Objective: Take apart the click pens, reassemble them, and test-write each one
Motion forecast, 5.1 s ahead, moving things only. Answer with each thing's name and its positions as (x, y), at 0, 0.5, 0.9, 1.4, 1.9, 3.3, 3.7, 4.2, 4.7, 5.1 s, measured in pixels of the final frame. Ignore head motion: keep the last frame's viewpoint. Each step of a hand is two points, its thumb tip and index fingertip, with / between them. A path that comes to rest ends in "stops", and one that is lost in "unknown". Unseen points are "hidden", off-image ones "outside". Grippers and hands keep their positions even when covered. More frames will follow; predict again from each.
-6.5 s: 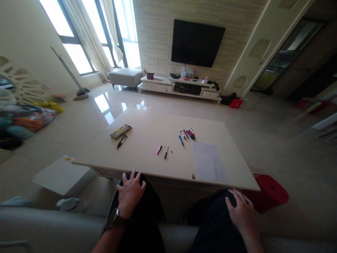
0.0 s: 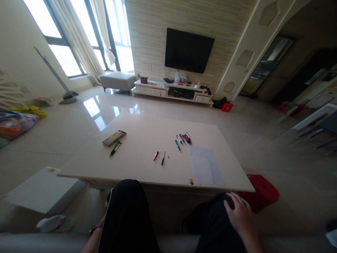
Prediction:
thin pen ink refill: (164, 155) (164, 155) (164, 155) (164, 155) (164, 155) (170, 159) (177, 155) (177, 155) (177, 152) (174, 152)
right hand: (227, 201)/(227, 195) (227, 201)/(228, 195) (227, 201)/(227, 195) (213, 193)/(212, 190) (170, 154)/(171, 156) (171, 152)/(171, 155) (178, 151)/(178, 152) (178, 151)/(179, 152) (177, 149)/(178, 149) (174, 149)/(174, 147)

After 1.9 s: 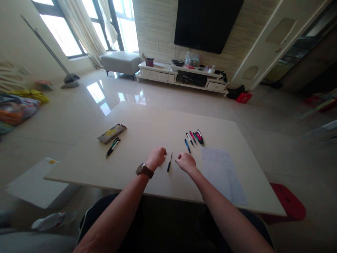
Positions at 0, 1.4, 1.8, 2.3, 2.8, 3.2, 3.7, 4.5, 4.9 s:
thin pen ink refill: (171, 157) (179, 166) (187, 163) (188, 162) (188, 159) (185, 158) (187, 152) stops
left hand: (162, 156)/(166, 156) (162, 159)/(164, 159) (162, 159)/(163, 159) (165, 158)/(165, 159) (165, 156)/(164, 156) (164, 157)/(165, 160) (178, 157)/(177, 158) (179, 156)/(179, 157) (182, 157)/(180, 154)
right hand: (179, 159)/(179, 160) (180, 158)/(181, 160) (189, 157)/(190, 159) (190, 157)/(190, 158) (188, 154)/(190, 154) (185, 154)/(185, 151) (190, 149)/(191, 149) stops

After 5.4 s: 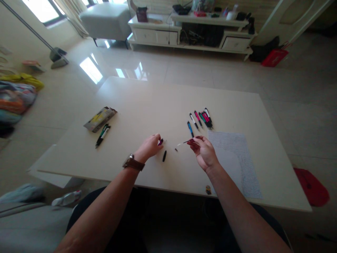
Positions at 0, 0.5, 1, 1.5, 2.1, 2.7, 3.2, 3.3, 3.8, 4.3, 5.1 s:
pink pen barrel: (160, 142) (167, 135) (173, 136) (176, 139) (172, 137) (174, 140) (174, 141) (174, 141) (173, 145) (167, 141) (153, 127)
thin pen ink refill: (187, 141) (189, 141) (189, 135) (187, 138) (183, 139) (183, 142) (182, 143) (182, 143) (181, 146) (176, 138) (157, 119)
left hand: (161, 146)/(161, 142) (168, 135)/(166, 128) (172, 137)/(170, 134) (177, 141)/(174, 138) (176, 139)/(174, 137) (177, 142)/(175, 137) (177, 143)/(176, 138) (177, 143)/(176, 138) (178, 148)/(177, 145) (171, 142)/(173, 141) (152, 132)/(158, 123)
right hand: (193, 139)/(197, 138) (195, 138)/(199, 137) (199, 134)/(202, 134) (191, 136)/(195, 136) (186, 139)/(188, 141) (184, 143)/(182, 143) (184, 144)/(183, 145) (184, 145)/(183, 145) (182, 146)/(180, 147) (177, 149)/(178, 142) (169, 144)/(167, 147)

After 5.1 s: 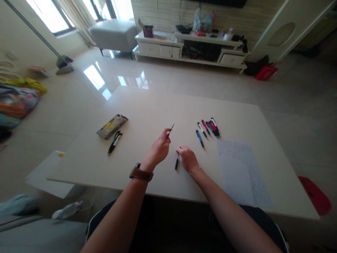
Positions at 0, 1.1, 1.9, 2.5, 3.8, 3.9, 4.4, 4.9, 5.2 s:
pink pen barrel: (168, 136) (185, 141) (182, 141) (180, 141) (185, 146) stops
black pen grip section: (176, 164) (176, 164) (176, 164) (188, 146) (192, 145) stops
thin pen ink refill: (172, 128) (192, 138) (188, 135) (187, 135) hidden hidden hidden hidden hidden
left hand: (168, 140)/(172, 131) (188, 141)/(190, 145) (186, 143)/(186, 144) (185, 140)/(184, 145) (187, 146)/(186, 147) stops
right hand: (180, 152)/(178, 154) (201, 132)/(205, 132) (189, 146)/(190, 139) (188, 148)/(184, 147) (193, 146)/(192, 145) (193, 146)/(193, 147) (194, 143)/(196, 150) (194, 144)/(195, 150) (194, 143)/(196, 153)

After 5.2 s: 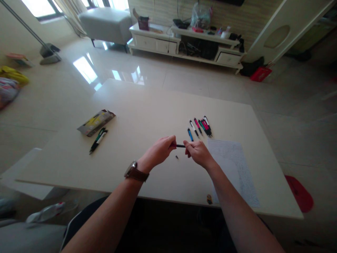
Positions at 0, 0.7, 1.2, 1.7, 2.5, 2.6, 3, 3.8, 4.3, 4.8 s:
pink pen barrel: (173, 145) (168, 140) (169, 141) (169, 141) (171, 142) (171, 141) (172, 142) (170, 143) (176, 150) (236, 163)
black pen grip section: (181, 146) (177, 136) (180, 139) (180, 139) (182, 141) (181, 141) (182, 142) (181, 143) (184, 152) (235, 162)
small metal pen tip cone: (177, 157) (177, 157) (176, 156) (189, 137) (187, 142) (186, 142) (187, 142) (186, 143) (188, 153) (231, 159)
left hand: (176, 146)/(174, 148) (174, 140)/(174, 141) (177, 141)/(177, 139) (177, 141)/(178, 139) (178, 144)/(180, 140) (178, 143)/(179, 141) (178, 144)/(179, 142) (178, 145)/(177, 144) (178, 152)/(176, 153) (200, 180)/(205, 169)
right hand: (183, 143)/(185, 153) (180, 151)/(183, 152) (178, 157)/(176, 158) (189, 138)/(191, 136) (186, 140)/(187, 141) (185, 141)/(186, 143) (184, 144)/(187, 144) (185, 142)/(188, 151) (183, 154)/(182, 154) (224, 158)/(223, 160)

